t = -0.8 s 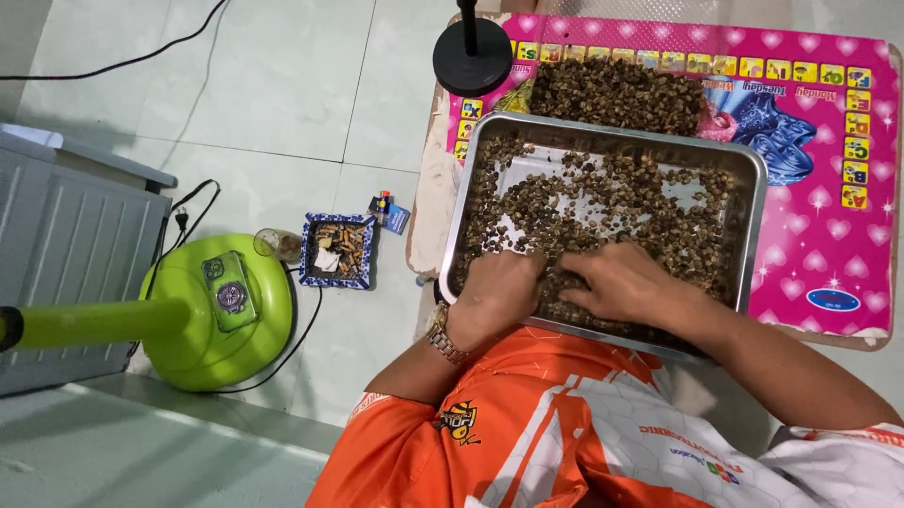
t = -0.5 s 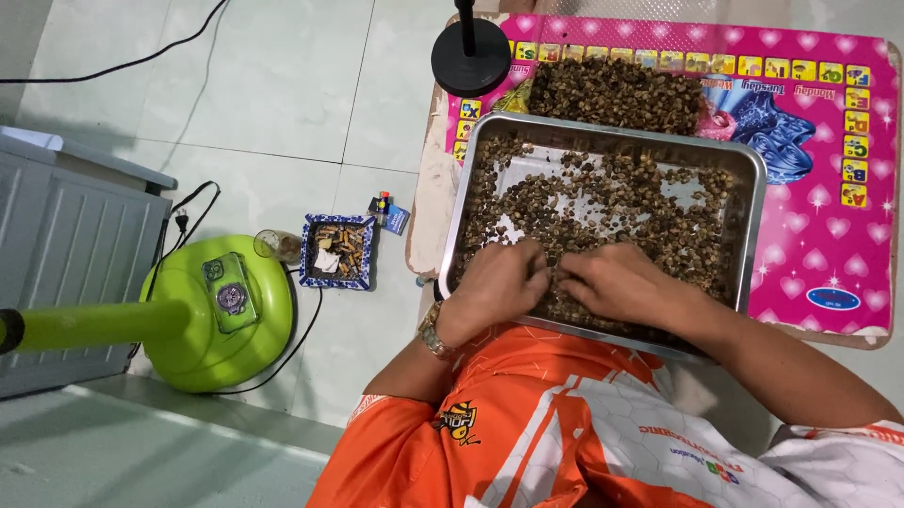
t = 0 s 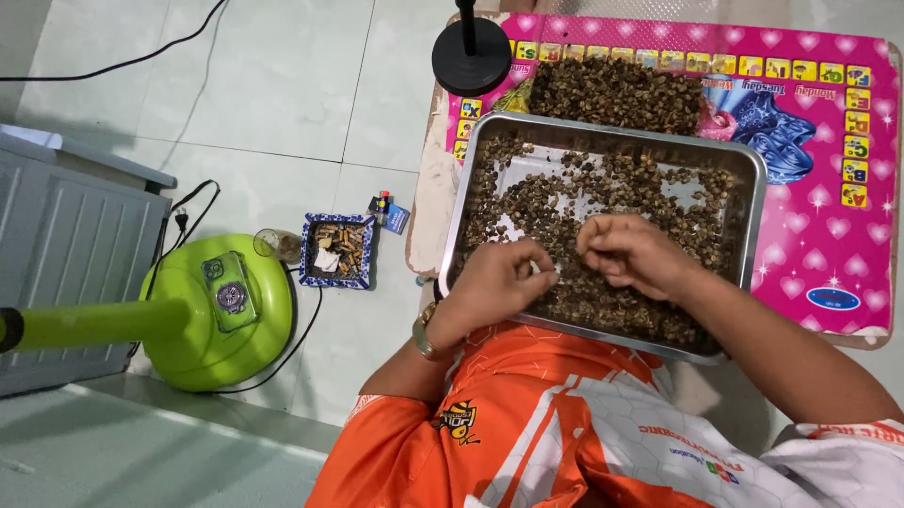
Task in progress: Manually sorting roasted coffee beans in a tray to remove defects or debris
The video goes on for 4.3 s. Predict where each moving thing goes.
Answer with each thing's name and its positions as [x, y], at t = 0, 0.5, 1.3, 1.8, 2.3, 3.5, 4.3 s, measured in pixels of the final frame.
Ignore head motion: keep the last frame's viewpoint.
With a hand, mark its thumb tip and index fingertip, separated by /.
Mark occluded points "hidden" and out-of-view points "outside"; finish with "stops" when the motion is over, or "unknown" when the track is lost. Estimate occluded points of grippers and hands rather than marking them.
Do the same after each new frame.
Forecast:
left hand: [543, 277]/[547, 267] [541, 285]/[537, 279] [535, 250]/[539, 245] [548, 283]/[546, 268] [546, 281]/[539, 277] [534, 295]/[531, 286] [524, 248]/[533, 249]
right hand: [590, 246]/[581, 249] [571, 298]/[560, 282] [596, 245]/[591, 248] [575, 262]/[569, 254] [574, 283]/[574, 274] [568, 291]/[565, 277] [598, 246]/[594, 252]

